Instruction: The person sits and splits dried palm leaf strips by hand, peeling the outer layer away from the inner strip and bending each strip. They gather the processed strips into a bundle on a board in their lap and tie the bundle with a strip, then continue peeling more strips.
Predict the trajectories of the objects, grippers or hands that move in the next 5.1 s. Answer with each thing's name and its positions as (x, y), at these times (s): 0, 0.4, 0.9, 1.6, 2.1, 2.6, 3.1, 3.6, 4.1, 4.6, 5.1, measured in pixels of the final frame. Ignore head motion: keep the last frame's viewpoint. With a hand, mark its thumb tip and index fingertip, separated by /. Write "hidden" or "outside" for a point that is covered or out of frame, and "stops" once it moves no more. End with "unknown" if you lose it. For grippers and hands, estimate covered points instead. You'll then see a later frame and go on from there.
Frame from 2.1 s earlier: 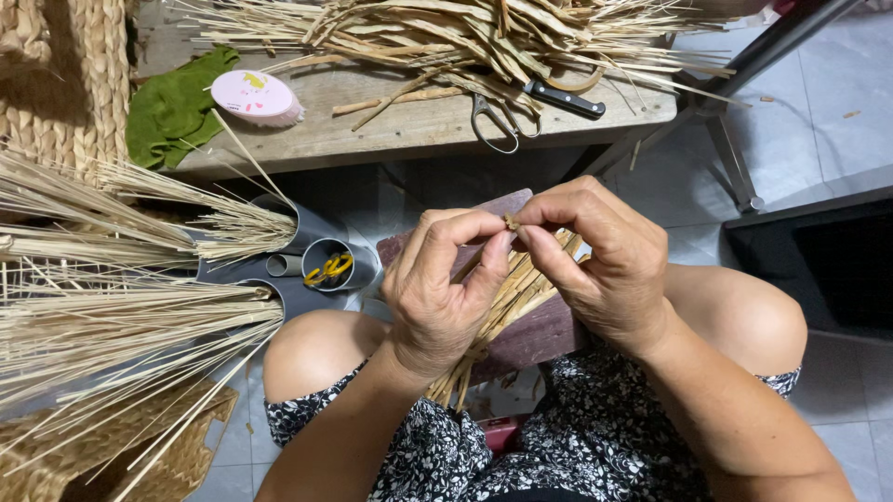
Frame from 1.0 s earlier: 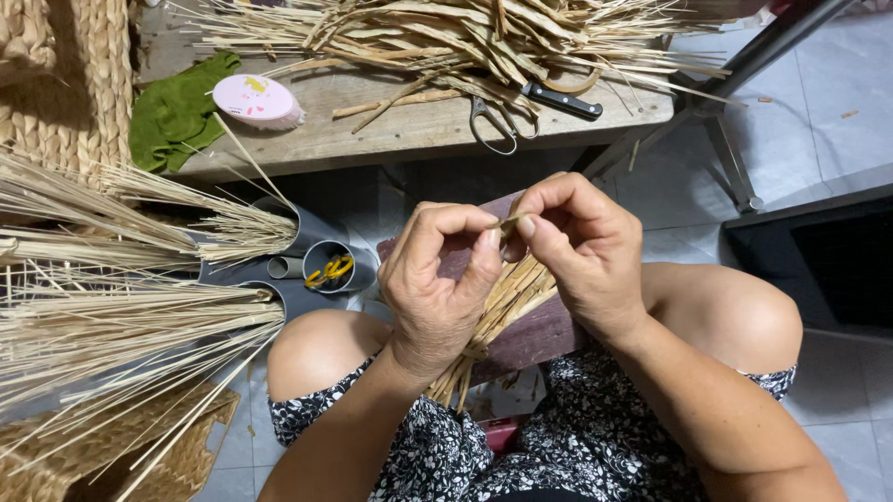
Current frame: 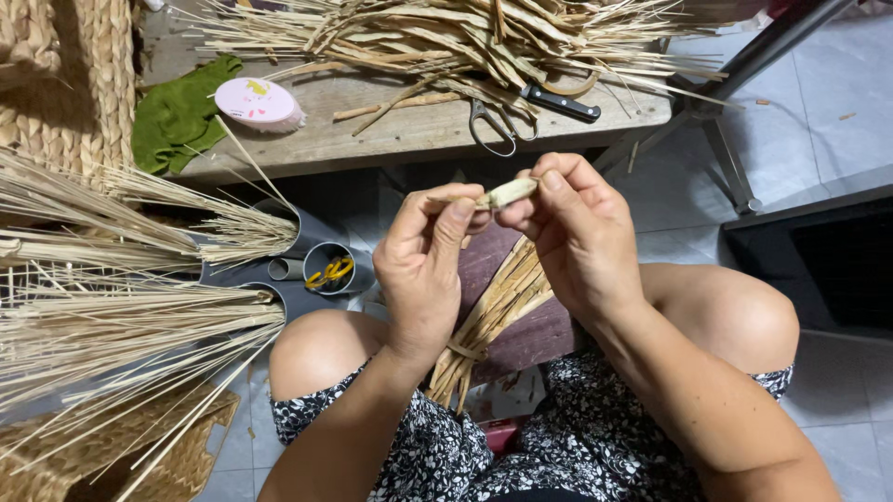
pale greenish split palm leaf strip: (502, 197) (492, 201) (482, 194) (480, 199) (485, 197) (479, 198) (485, 198) stops
left hand: (471, 201)/(476, 191) (468, 201)/(476, 196) (459, 188)/(467, 181) (459, 188)/(466, 191) (456, 194)/(454, 181) (457, 191)/(463, 189) (458, 189)/(461, 193) (479, 199)/(470, 194) (453, 190)/(457, 198) (461, 190)/(463, 195) (473, 195)/(474, 192)
right hand: (551, 172)/(534, 169) (515, 192)/(518, 185) (536, 178)/(528, 170) (528, 180)/(521, 171) (515, 188)/(516, 181) (494, 204)/(495, 190) (529, 173)/(520, 171) (513, 186)/(514, 178) (498, 193)/(503, 183) (514, 187)/(513, 177) (509, 187)/(511, 177)

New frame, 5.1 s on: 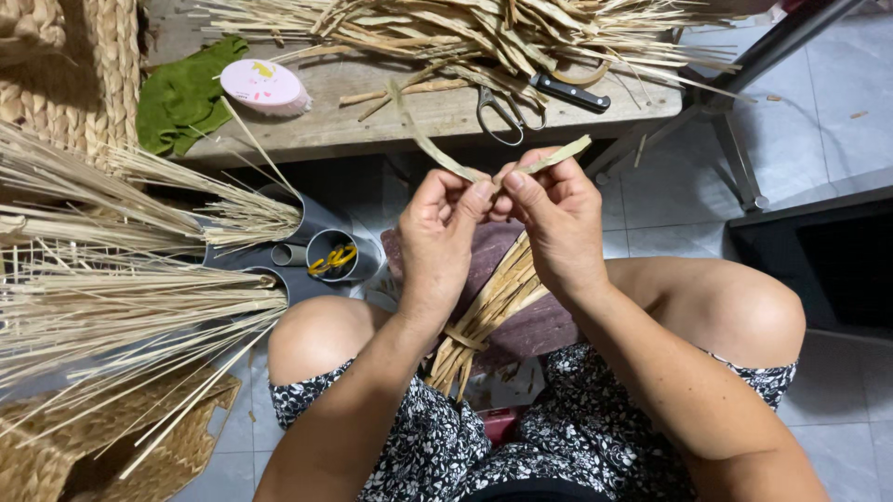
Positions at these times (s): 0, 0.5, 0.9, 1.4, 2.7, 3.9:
left hand: (481, 182)/(482, 179) (470, 180)/(472, 180) (467, 178)/(470, 177) (481, 180)/(481, 179) (494, 205)/(488, 214) (420, 178)/(402, 126)
right hand: (517, 175)/(519, 165) (515, 178)/(516, 175) (503, 188)/(504, 175) (516, 178)/(513, 175) (499, 215)/(504, 161) (500, 125)/(493, 133)

